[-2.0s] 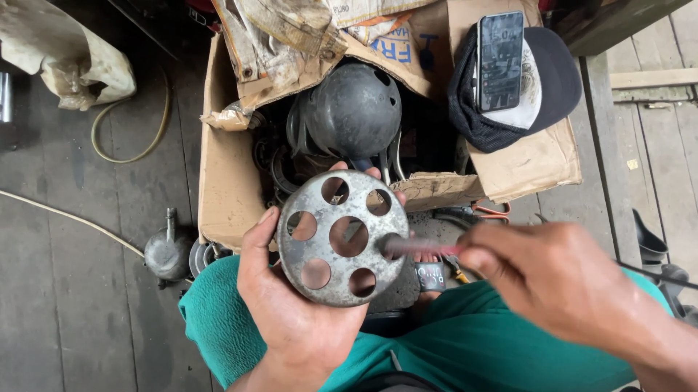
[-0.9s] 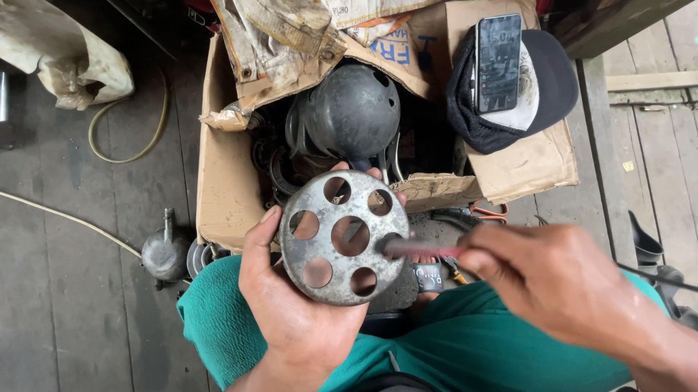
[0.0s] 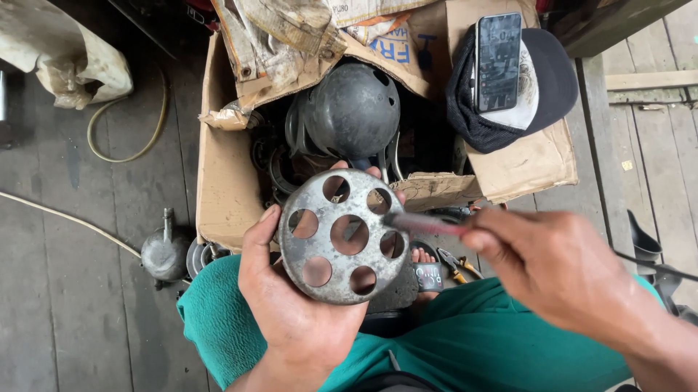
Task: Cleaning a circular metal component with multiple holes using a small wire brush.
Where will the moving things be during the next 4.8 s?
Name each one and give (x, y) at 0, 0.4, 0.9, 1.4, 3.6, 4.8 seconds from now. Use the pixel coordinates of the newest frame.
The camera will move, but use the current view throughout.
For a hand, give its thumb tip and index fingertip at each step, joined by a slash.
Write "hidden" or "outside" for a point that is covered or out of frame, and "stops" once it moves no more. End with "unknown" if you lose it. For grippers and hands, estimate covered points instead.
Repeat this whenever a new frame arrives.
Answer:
small red-handled wire brush: (438, 226) (435, 247) (430, 258) (433, 246) (437, 232) (444, 222)
left hand: (267, 176)/(348, 132) (272, 179)/(350, 137) (272, 180)/(350, 139) (274, 194)/(348, 155) (275, 204)/(348, 165) (274, 202)/(348, 162)

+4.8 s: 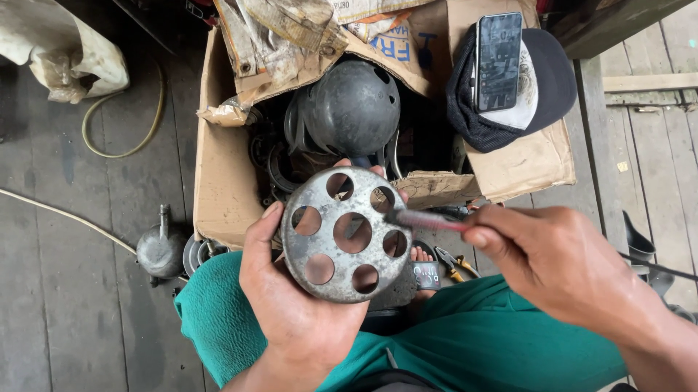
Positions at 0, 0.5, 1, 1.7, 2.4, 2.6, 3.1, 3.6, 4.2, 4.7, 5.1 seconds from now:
small red-handled wire brush: (443, 222) (437, 231) (434, 247) (445, 216) (433, 239) (430, 257) (432, 246) (440, 226) (433, 247) (441, 226) (434, 244)
left hand: (273, 201)/(348, 161) (275, 208)/(343, 166) (275, 205)/(344, 166) (275, 208)/(346, 169) (272, 207)/(344, 167) (276, 209)/(347, 168) (279, 207)/(348, 168) (280, 209)/(351, 169) (281, 208)/(349, 171) (282, 207)/(367, 172) (285, 209)/(351, 168)

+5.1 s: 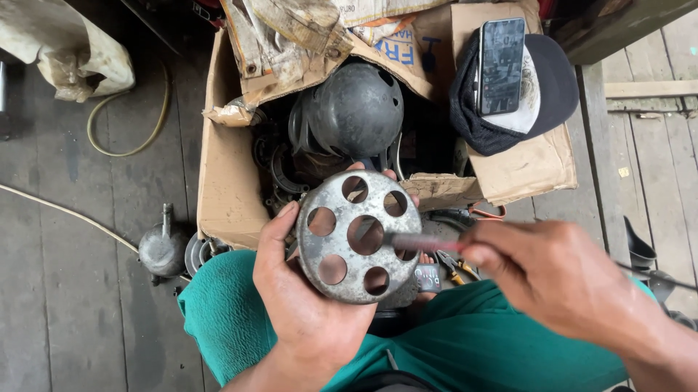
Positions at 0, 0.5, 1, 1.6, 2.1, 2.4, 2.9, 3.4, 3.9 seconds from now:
small red-handled wire brush: (438, 244) (432, 255) (435, 253) (433, 256) (454, 218) (449, 222) (442, 237) (431, 260) (449, 223)
right hand: (473, 253)/(474, 255) (469, 259)/(472, 261) (470, 261)/(471, 263) (470, 261)/(474, 267) (478, 242)/(479, 241) (474, 249)/(474, 249) (471, 251)/(479, 261) (463, 266)/(463, 265) (473, 248)/(488, 262)

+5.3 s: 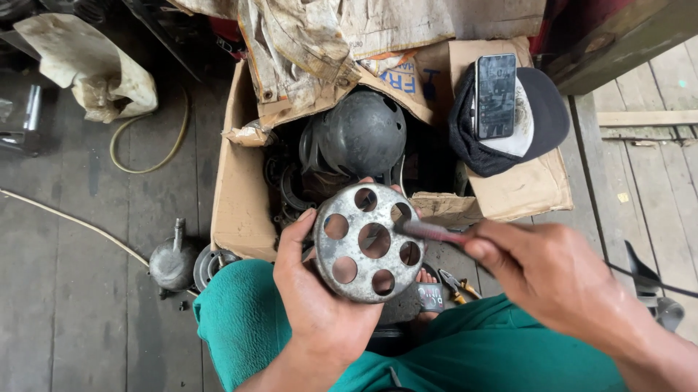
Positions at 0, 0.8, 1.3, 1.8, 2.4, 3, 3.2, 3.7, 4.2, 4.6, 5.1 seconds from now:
small red-handled wire brush: (446, 235) (445, 234) (437, 255) (431, 275) (430, 267) (431, 276) (435, 251) (442, 237) (428, 272) (445, 234) (431, 274)
right hand: (470, 259)/(472, 260) (471, 256)/(474, 255) (468, 266)/(470, 266) (461, 278)/(468, 279) (463, 272)/(470, 273) (462, 279)/(479, 281) (464, 270)/(475, 267) (468, 260)/(473, 258) (463, 275)/(474, 276) (469, 258)/(474, 257) (462, 277)/(472, 276)

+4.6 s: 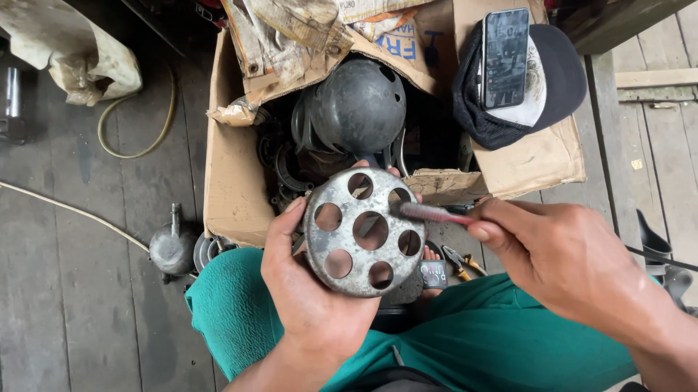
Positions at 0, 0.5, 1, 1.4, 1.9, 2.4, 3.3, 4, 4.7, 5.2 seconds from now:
small red-handled wire brush: (448, 217) (432, 259) (431, 253) (439, 235) (429, 256) (429, 252) (432, 251) (436, 239) (431, 253) (427, 258)
right hand: (474, 243)/(479, 240) (466, 263)/(478, 260) (466, 259)/(473, 260) (472, 250)/(472, 244) (464, 261)/(469, 257) (463, 262)/(473, 261) (468, 256)/(475, 254) (461, 262)/(464, 256) (462, 261)/(469, 258) (458, 268)/(472, 267)

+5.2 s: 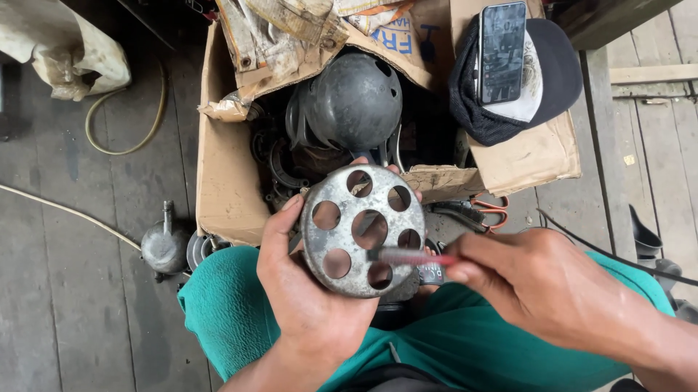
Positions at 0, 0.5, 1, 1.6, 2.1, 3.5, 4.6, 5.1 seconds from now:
small red-handled wire brush: (426, 258) (441, 228) (439, 229) (440, 221) (431, 245) (434, 241) (434, 231) (440, 231)
left hand: (298, 198)/(360, 164) (299, 200)/(364, 164) (304, 201)/(364, 165) (302, 198)/(363, 162) (301, 198)/(360, 166) (301, 201)/(367, 165) (297, 199)/(360, 162) (285, 204)/(357, 167)
right hand: (458, 268)/(472, 267) (464, 256)/(473, 253) (467, 251)/(472, 248) (467, 248)/(471, 239) (463, 258)/(472, 255) (465, 257)/(470, 252) (464, 249)/(467, 246) (471, 244)/(483, 246)

